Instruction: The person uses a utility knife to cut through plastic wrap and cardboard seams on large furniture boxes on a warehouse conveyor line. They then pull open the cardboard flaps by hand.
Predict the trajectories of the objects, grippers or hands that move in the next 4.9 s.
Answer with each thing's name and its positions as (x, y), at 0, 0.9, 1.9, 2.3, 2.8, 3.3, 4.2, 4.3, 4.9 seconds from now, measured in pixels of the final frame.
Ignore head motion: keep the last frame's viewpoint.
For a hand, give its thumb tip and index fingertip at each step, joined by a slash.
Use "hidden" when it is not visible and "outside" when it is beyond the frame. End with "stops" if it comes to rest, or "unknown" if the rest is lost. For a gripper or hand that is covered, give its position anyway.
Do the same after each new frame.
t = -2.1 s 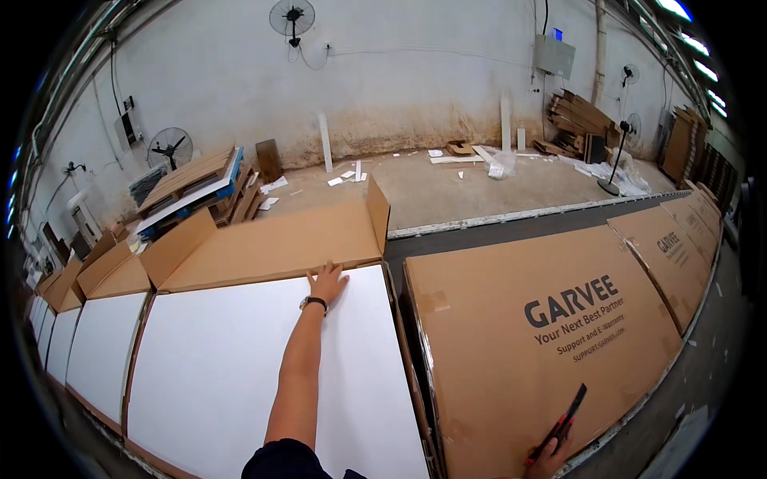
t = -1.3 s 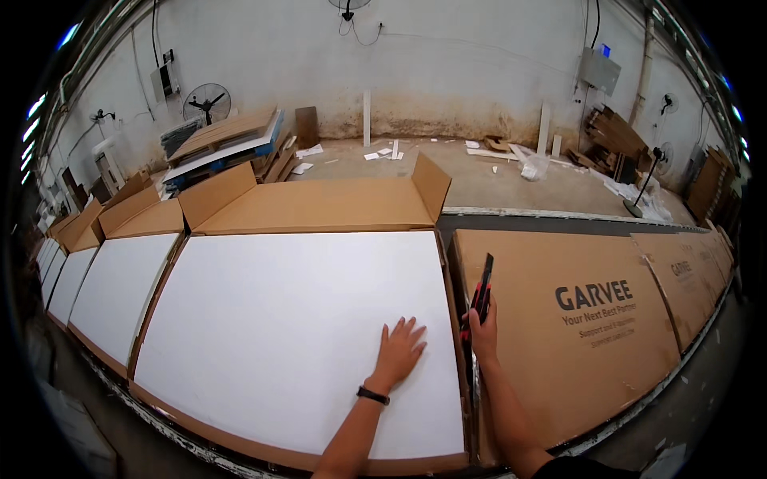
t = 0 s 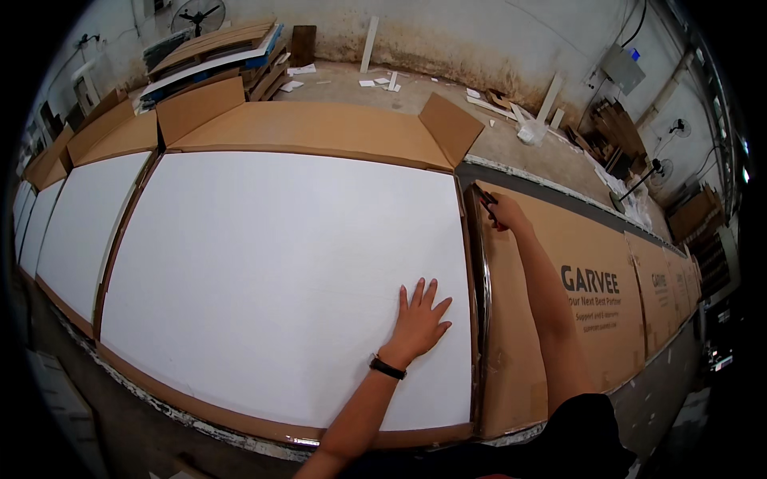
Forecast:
red and black utility knife: (487, 200) (491, 198) (464, 475) (467, 446) (439, 445) outside (577, 406) (580, 404) (452, 448)
left hand: (446, 323)/(447, 300) (482, 349)/(487, 327) (481, 386)/(484, 379) (464, 404)/(470, 402) (469, 404)/(473, 400) (477, 398)/(479, 393) (468, 386)/(471, 386) (470, 385)/(471, 384) (471, 381)/(486, 372)
right hand: (491, 205)/(487, 200) (493, 198)/(489, 198) outside (454, 463)/(475, 453) (431, 462)/(447, 446) outside/(495, 476) (583, 403)/(589, 396) (587, 400)/(591, 394) (441, 457)/(468, 441)

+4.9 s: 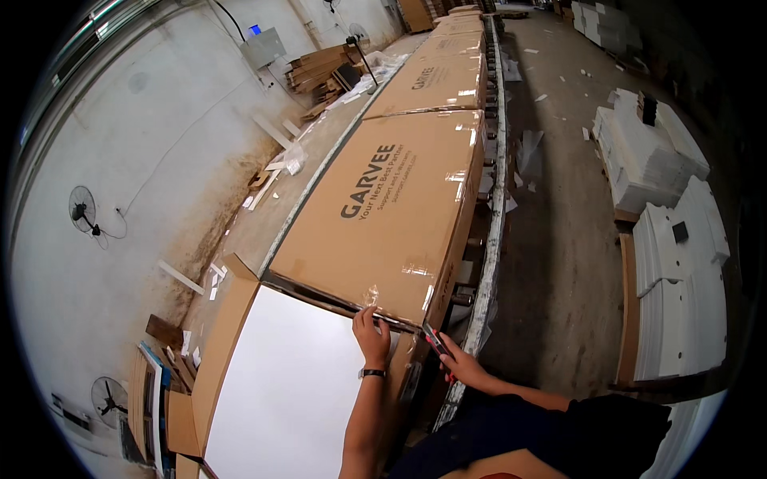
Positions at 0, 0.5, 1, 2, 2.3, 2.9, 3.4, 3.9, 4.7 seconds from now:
red and black utility knife: (440, 347) (436, 344) (540, 257) (482, 151) (492, 124) (493, 121) (497, 115) (434, 96) (374, 121)
left hand: (382, 322)/(376, 310) (362, 325)/(358, 316) (422, 281)/(408, 266) (443, 242)/(438, 223) (454, 192)/(433, 179) (476, 154)/(467, 143) (478, 153)/(462, 149) (480, 146)/(458, 143) (476, 138)/(462, 138)
right hand: (442, 358)/(441, 332) (444, 361)/(444, 336) (550, 272)/(541, 254) (494, 153)/(479, 151) (504, 125)/(488, 124) (505, 123)/(491, 121) (510, 115)/(497, 111) (436, 94)/(429, 97) (376, 121)/(378, 123)

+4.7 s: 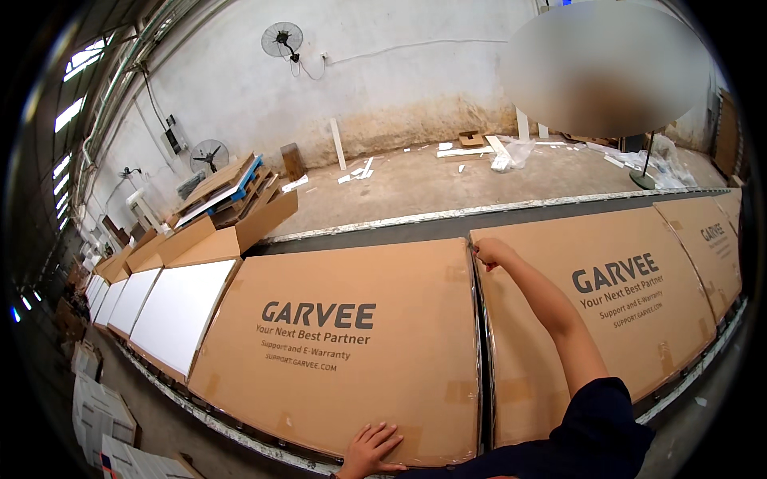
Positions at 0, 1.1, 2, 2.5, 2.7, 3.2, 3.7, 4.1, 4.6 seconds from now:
red and black utility knife: (478, 251) (492, 425) outside outside outside (475, 473) (470, 477) (468, 475) (475, 477)
left hand: (401, 460)/(398, 437) (405, 458)/(402, 442) (478, 419)/(485, 404) (475, 415)/(488, 399) (475, 418)/(485, 399) (474, 422)/(484, 403) (478, 423)/(490, 402) (470, 410)/(481, 388) (473, 412)/(482, 395)
right hand: (479, 254)/(479, 260) (491, 425)/(486, 415) outside outside outside outside/(480, 468) outside/(475, 473) outside/(470, 466) outside/(476, 469)

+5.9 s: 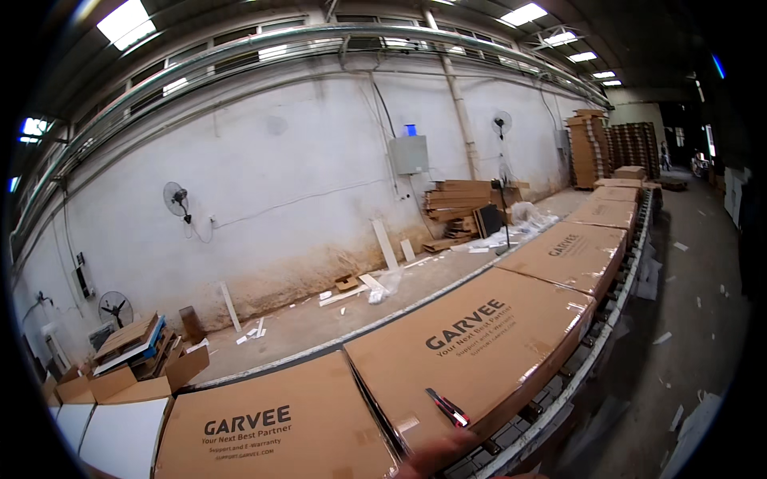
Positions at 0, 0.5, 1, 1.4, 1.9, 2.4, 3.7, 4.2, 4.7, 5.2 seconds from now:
red and black utility knife: (448, 408) (448, 408) (448, 408) (437, 402) (430, 469) (413, 470) outside outside outside (428, 380)
left hand: (423, 438)/(435, 420) outside (411, 443)/(404, 424) (394, 446)/(388, 432) (395, 450)/(395, 437) (396, 444)/(396, 433) (396, 444)/(398, 435) (392, 445)/(395, 436) (393, 447)/(392, 435) (398, 449)/(396, 435)
right hand: (378, 455)/(374, 436) outside (405, 455)/(400, 449) (446, 420)/(448, 399) (438, 478)/(436, 462) (424, 474)/(417, 462) outside outside outside (429, 386)/(439, 371)

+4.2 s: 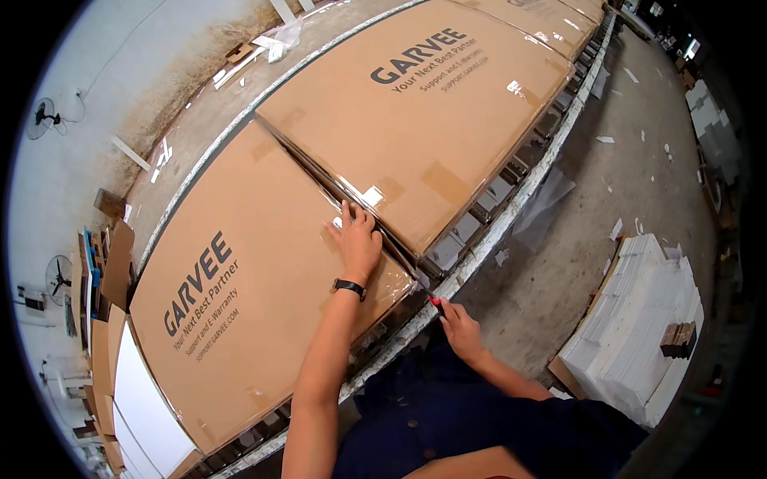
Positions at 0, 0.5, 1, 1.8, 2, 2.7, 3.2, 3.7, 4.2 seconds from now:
red and black utility knife: (439, 307) (449, 310) (399, 128) (406, 122) (408, 120) (423, 114) (444, 297) (458, 277) (521, 238)
left hand: (370, 232)/(369, 217) (372, 235)/(365, 218) (380, 237)/(371, 217) (307, 388)/(286, 372) (303, 384)/(284, 372) (301, 380)/(293, 379) (292, 388)/(287, 389) (293, 387)/(286, 391) (265, 415)/(264, 412)
right hand: (441, 317)/(441, 294) (458, 322)/(457, 297) (403, 138)/(412, 115) (406, 131)/(412, 110) (408, 130)/(415, 109) (425, 126)/(430, 109) (459, 294)/(441, 293) (476, 281)/(453, 272) (524, 257)/(514, 232)

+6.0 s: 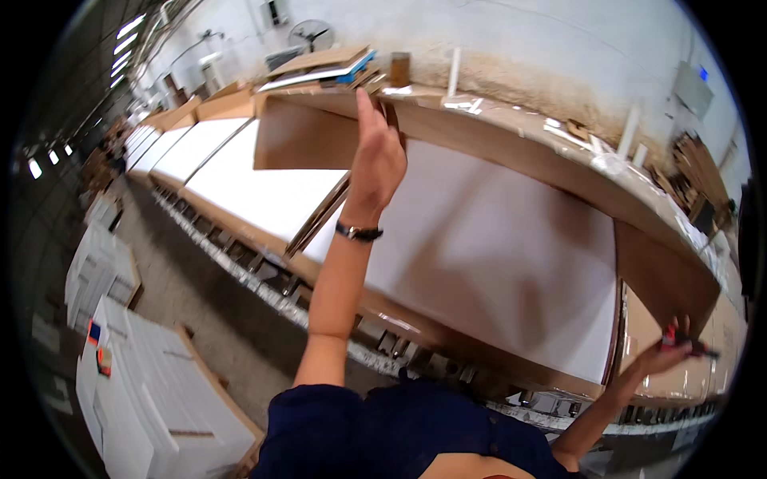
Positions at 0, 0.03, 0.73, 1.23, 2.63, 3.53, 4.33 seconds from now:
red and black utility knife: (686, 344) (682, 333) (585, 257) (581, 254) (618, 239) (612, 241) (604, 402)
large GARVEE cardboard box: (485, 245) (483, 242) (504, 241) (500, 264) (501, 255) stops
left hand: (380, 136)/(366, 95) (402, 119)/(371, 82) (477, 118)/(477, 95) (476, 160)/(470, 160) (509, 274)/(504, 259) (505, 273)/(502, 257) (502, 268)/(503, 253)
right hand: (682, 344)/(689, 334) (683, 331)/(690, 324) (586, 256)/(583, 255) (579, 252)/(577, 254) (620, 246)/(618, 241) (610, 246)/(612, 249) (603, 414)/(604, 399)

